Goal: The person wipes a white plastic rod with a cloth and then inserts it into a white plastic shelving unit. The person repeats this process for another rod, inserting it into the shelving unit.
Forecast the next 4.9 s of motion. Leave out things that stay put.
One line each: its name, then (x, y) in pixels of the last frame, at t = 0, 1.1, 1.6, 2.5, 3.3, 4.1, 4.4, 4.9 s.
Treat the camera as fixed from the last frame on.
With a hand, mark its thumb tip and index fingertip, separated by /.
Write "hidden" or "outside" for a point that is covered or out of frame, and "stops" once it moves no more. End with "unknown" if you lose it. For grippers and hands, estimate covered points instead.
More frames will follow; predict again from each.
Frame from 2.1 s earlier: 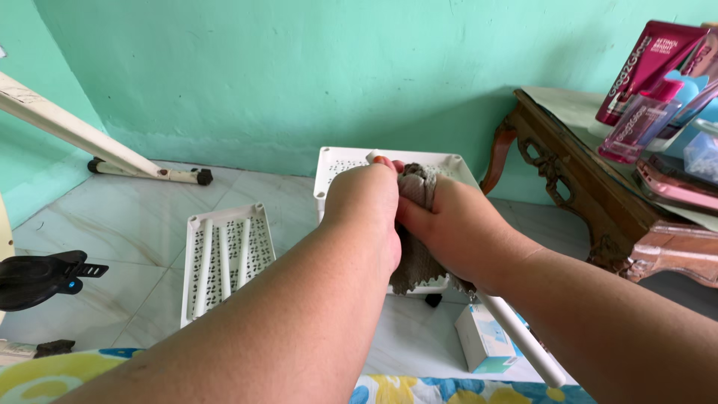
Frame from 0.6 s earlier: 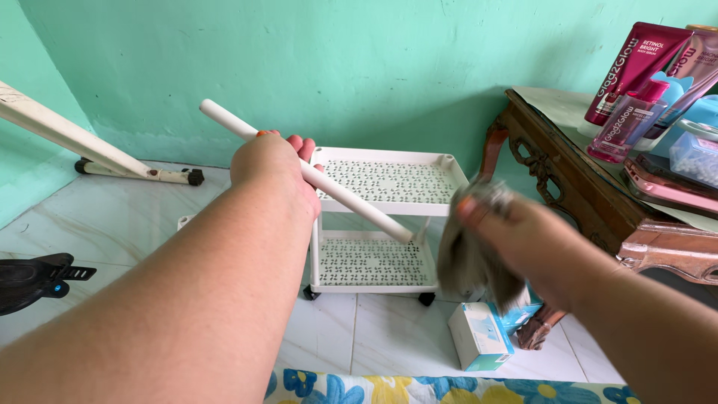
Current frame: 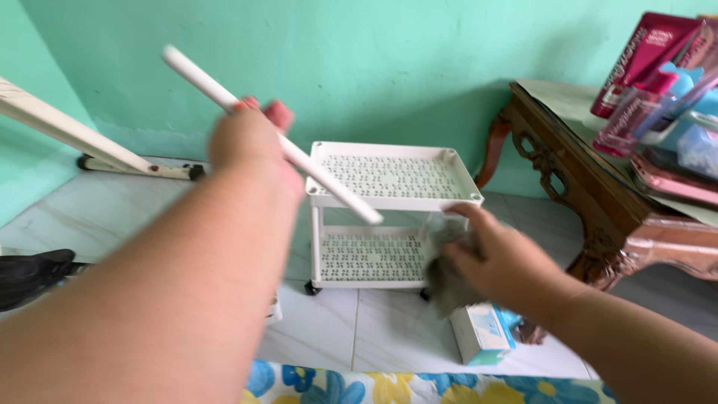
grey cloth: (449, 260) (432, 179) (433, 178) (412, 113) (445, 122) (429, 159) (477, 149) (458, 150)
white plastic rod: (273, 135) (390, 176) (377, 172) (367, 146) stops
white plastic rod: (237, 249) (237, 249) (231, 262) (340, 92) (443, 133) (451, 136) (450, 165) (444, 151)
left hand: (239, 104)/(251, 98) (294, 248)/(285, 249) (236, 311)/(242, 304) (344, 142)/(356, 148) (409, 169)/(406, 176) (422, 177)/(419, 174) (424, 184)/(412, 190) (425, 141)/(409, 165)
right hand: (444, 250)/(442, 217) (424, 186)/(432, 180) (420, 181)/(431, 167) (440, 66)/(413, 79) (457, 93)/(445, 98) (438, 137)/(425, 145) (483, 120)/(474, 126) (469, 115)/(460, 121)

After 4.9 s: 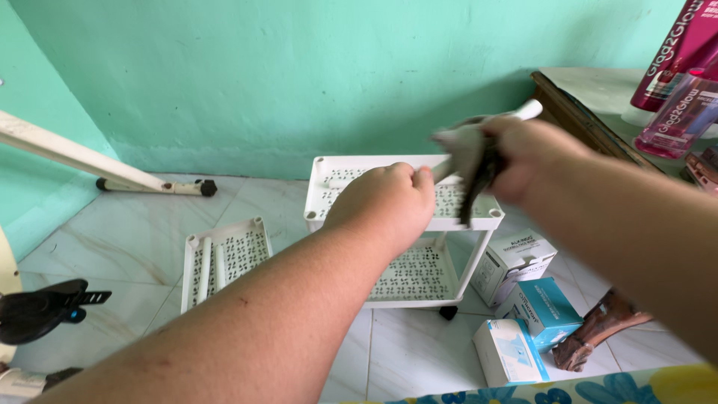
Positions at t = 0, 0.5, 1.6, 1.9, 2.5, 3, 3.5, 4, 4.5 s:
grey cloth: (471, 159) (445, 170) (397, 219) (402, 225) (408, 240) (399, 250) (463, 199) (472, 152) (469, 166)
white plastic rod: (454, 164) (461, 146) (380, 168) (370, 170) (366, 182) (345, 181) (318, 149) (463, 161) (457, 173)
left hand: (425, 164)/(411, 188) (439, 178)/(439, 200) (341, 143)/(351, 149) (328, 143)/(334, 140) (325, 143)/(337, 143) (340, 144)/(347, 142) (328, 147)/(337, 150) (453, 176)/(449, 199) (435, 200)/(425, 198)
right hand: (482, 120)/(472, 127) (463, 115)/(449, 130) (372, 194)/(392, 199) (368, 196)/(383, 206) (378, 210)/(399, 228) (370, 216)/(393, 235) (433, 142)/(429, 172) (495, 101)/(482, 104) (499, 118)/(494, 120)

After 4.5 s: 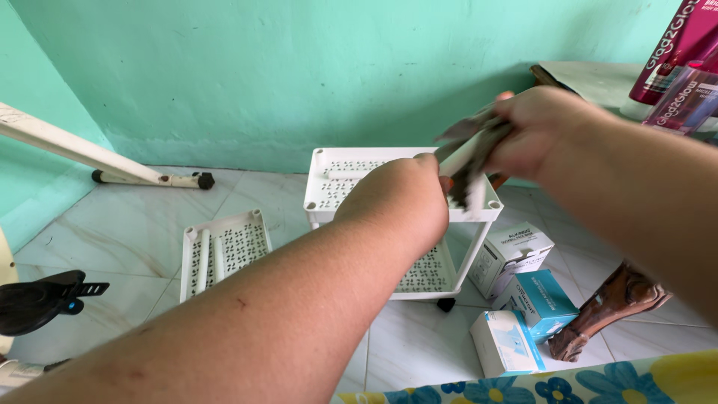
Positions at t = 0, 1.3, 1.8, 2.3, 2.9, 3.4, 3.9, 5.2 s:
grey cloth: (471, 151) (450, 142) (451, 200) (544, 113) (497, 135) (443, 183) (424, 208) (412, 146)
white plastic rod: (460, 157) (421, 154) (425, 165) (455, 150) (425, 110) (464, 202) (381, 178) (393, 150)
left hand: (438, 184)/(428, 182) (401, 156)/(387, 167) (402, 157)/(400, 161) (418, 164)/(399, 181) (404, 127)/(417, 153) (397, 96)/(405, 112) (292, 129)/(305, 124) (340, 123)/(344, 118)
right hand: (502, 103)/(497, 104) (449, 174)/(445, 140) (438, 178)/(446, 177) (438, 178)/(435, 149) (551, 57)/(519, 77) (424, 130)/(412, 147) (403, 205)/(425, 215) (419, 178)/(431, 153)

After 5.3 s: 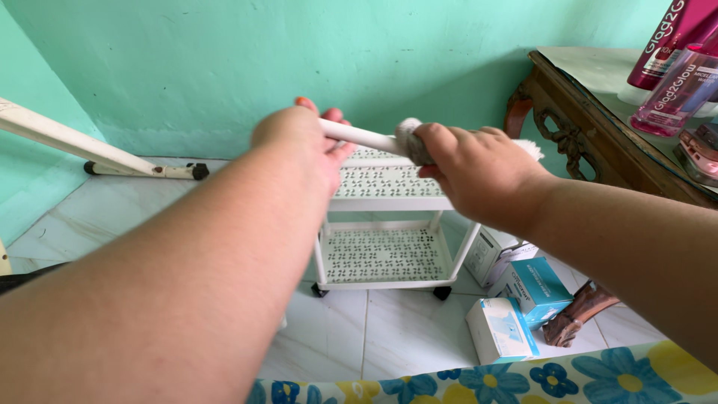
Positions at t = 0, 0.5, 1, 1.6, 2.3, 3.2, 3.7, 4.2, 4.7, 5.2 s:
grey cloth: (415, 141) (466, 100) (416, 149) (433, 154) (478, 125) (450, 182) (460, 208) (435, 143) (433, 128) (492, 140)
white plastic rod: (387, 143) (404, 129) (424, 99) (449, 117) (438, 132) (458, 199) (387, 168) (402, 142) (461, 127) (412, 149)
left hand: (305, 109)/(314, 105) (353, 140)/(334, 147) (411, 129)/(400, 153) (410, 144)/(389, 161) (409, 152)/(389, 145) (397, 105)/(388, 122) (293, 117)/(300, 108) (351, 115)/(356, 120) (390, 156)/(395, 162) (341, 157)/(338, 167)
right hand: (426, 170)/(431, 140) (483, 111)/(484, 94) (434, 83)/(419, 91) (461, 98)/(451, 102) (512, 78)/(500, 83) (417, 120)/(413, 131) (428, 203)/(436, 205) (434, 176)/(444, 150) (450, 150)/(445, 121) (489, 162)/(489, 131)

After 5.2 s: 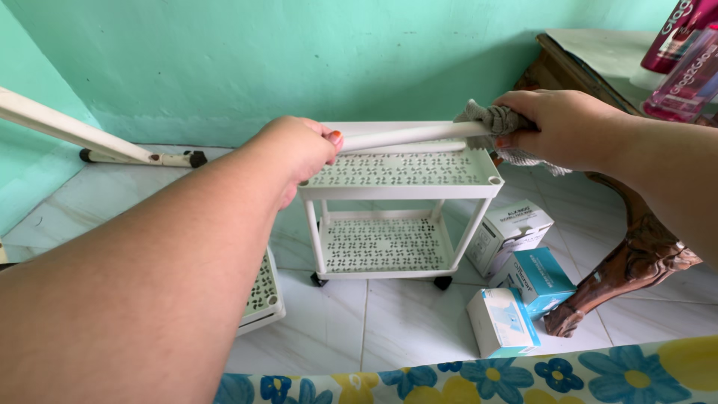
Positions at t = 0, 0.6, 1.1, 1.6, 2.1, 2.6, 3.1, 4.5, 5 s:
grey cloth: (499, 126) (457, 141) (444, 111) (413, 61) (381, 83) (445, 104) (495, 103) (443, 135) (453, 126)
white plastic rod: (415, 134) (389, 165) (398, 166) stops
white plastic rod: hidden (212, 241) (218, 253) (237, 140) (425, 73) (444, 91) (438, 89) (453, 108) (437, 107)
left hand: (340, 143)/(337, 154) (235, 275)/(225, 272) (237, 297)/(222, 300) (254, 175)/(264, 175) (376, 94)/(369, 100) (396, 91)/(391, 94) (377, 95)/(381, 107) (417, 83)/(414, 128) (405, 79)/(403, 124)
right hand: (495, 149)/(495, 116) (473, 157)/(451, 134) (446, 132)/(441, 103) (425, 68)/(419, 66) (393, 106)/(376, 62) (445, 100)/(440, 70) (487, 108)/(480, 66) (453, 135)/(443, 91) (462, 128)/(453, 80)

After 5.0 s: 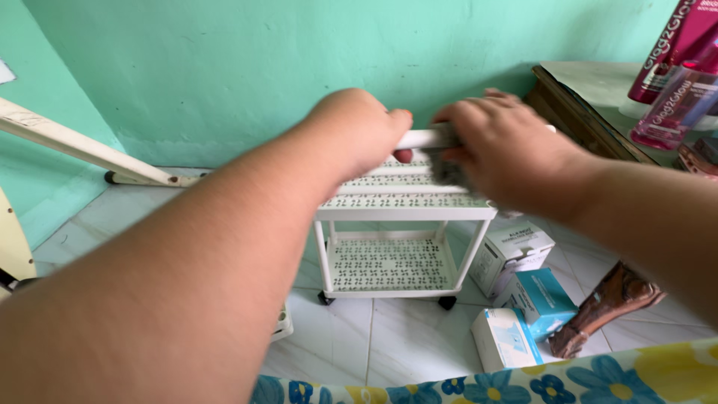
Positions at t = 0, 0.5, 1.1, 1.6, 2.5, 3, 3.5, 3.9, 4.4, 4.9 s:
grey cloth: (447, 155) (546, 132) (455, 166) (480, 181) (485, 150) (430, 147) (477, 133) (425, 154) (452, 151) (526, 191)
white plastic rod: (432, 138) (405, 89) (462, 129) (398, 127) (421, 140) (455, 133) (421, 118) (460, 133) (452, 140) (434, 144)
left hand: (402, 117)/(401, 154) (356, 99)/(369, 140) (401, 75)/(397, 89) (312, 99)/(297, 91) (354, 138)/(345, 158) (410, 135)/(387, 166) (346, 121)/(338, 136) (413, 130)/(402, 165) (407, 131)/(394, 161) (363, 133)/(358, 140)
right hand: (455, 156)/(446, 115) (576, 65)/(568, 72) (434, 101)/(427, 104) (455, 164)/(456, 145) (483, 155)/(476, 123) (444, 156)/(426, 117) (478, 138)/(472, 109) (432, 163)/(415, 126) (453, 164)/(452, 126) (483, 177)/(473, 166)

